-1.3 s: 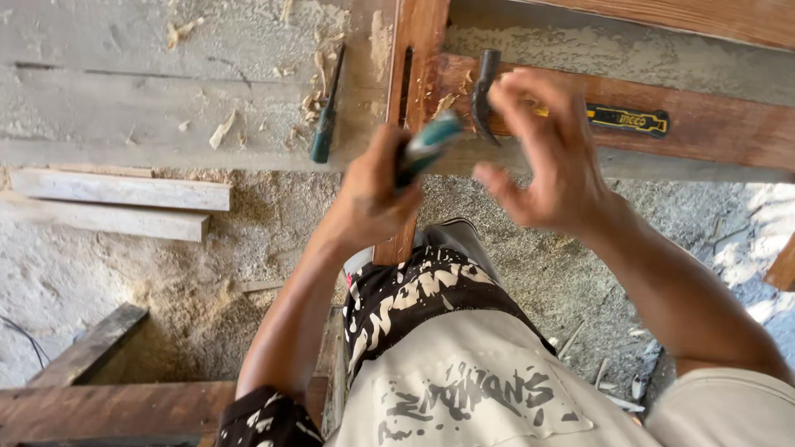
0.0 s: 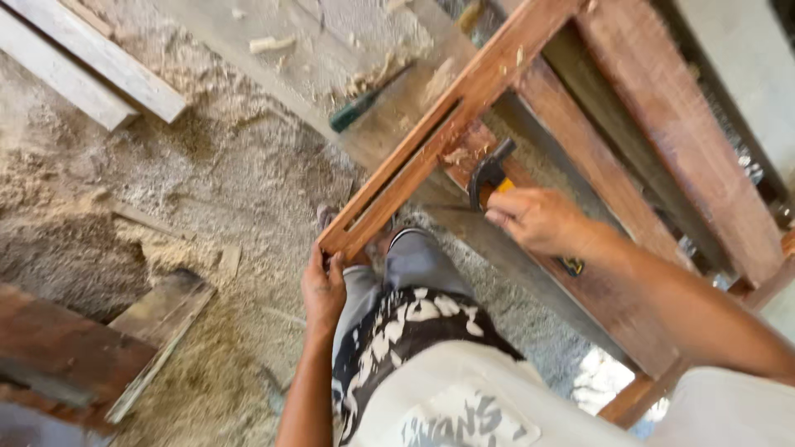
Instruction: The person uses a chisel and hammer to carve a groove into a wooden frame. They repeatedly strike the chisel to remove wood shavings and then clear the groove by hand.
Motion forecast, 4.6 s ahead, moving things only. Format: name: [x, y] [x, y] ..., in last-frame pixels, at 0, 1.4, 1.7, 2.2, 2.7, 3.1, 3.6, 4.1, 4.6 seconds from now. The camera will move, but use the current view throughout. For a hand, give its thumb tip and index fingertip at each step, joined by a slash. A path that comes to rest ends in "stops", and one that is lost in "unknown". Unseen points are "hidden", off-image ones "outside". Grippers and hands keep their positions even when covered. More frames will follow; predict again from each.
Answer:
chisel with teal and white handle: [503, 216] [417, 164] [411, 170] [406, 171] [417, 177] [420, 191] [476, 187] [496, 207] [429, 151]
left hand: [339, 251]/[327, 239] [358, 253]/[323, 236] [359, 254]/[324, 238] [349, 244]/[324, 230] [363, 242]/[324, 228] [358, 239]/[317, 225] [363, 218]/[367, 202] [365, 219]/[365, 209] [329, 235]/[326, 232]
right hand: [488, 215]/[493, 209] [400, 187]/[394, 181] [399, 198]/[395, 189] [348, 226]/[377, 203] [353, 225]/[386, 206] [347, 178]/[389, 190] [435, 152]/[445, 182] [447, 188]/[455, 198] [387, 189]/[396, 180]

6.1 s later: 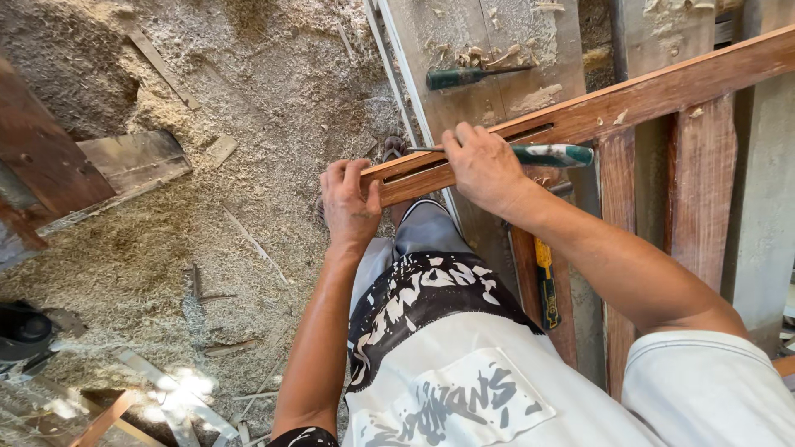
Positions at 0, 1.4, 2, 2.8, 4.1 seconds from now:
chisel with teal and white handle: [503, 153] [496, 166] [492, 162] [484, 174] [493, 176]
left hand: [373, 185]/[364, 167] [374, 193]/[353, 173] [373, 196]/[354, 171] [377, 201]/[348, 174] [388, 180]/[382, 181]
right hand: [457, 164]/[450, 149] [444, 173]/[449, 169] [441, 169]/[454, 169] [450, 183]/[446, 179] [446, 184]/[455, 180]

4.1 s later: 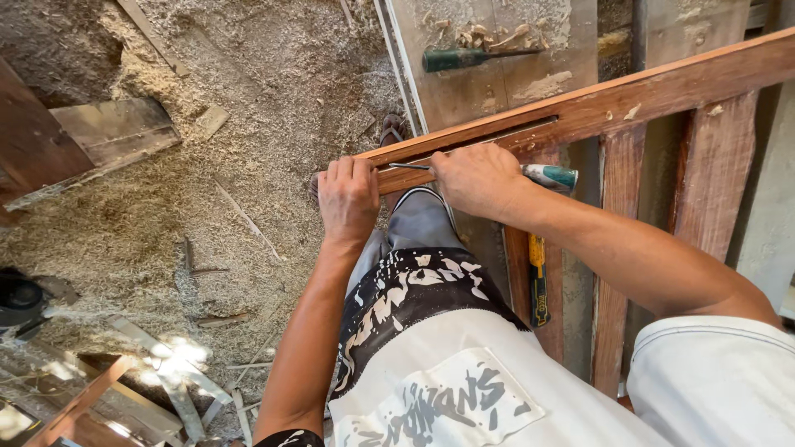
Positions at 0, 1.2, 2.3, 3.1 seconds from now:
chisel with teal and white handle: [488, 170] [469, 163] [511, 226] [464, 131]
left hand: [377, 169]/[370, 170] [370, 195]/[337, 160] [368, 166]/[367, 151] [437, 83]/[447, 48]
right hand: [437, 176]/[448, 171] [432, 177]/[426, 173] [506, 221]/[495, 201] [469, 104]/[481, 129]

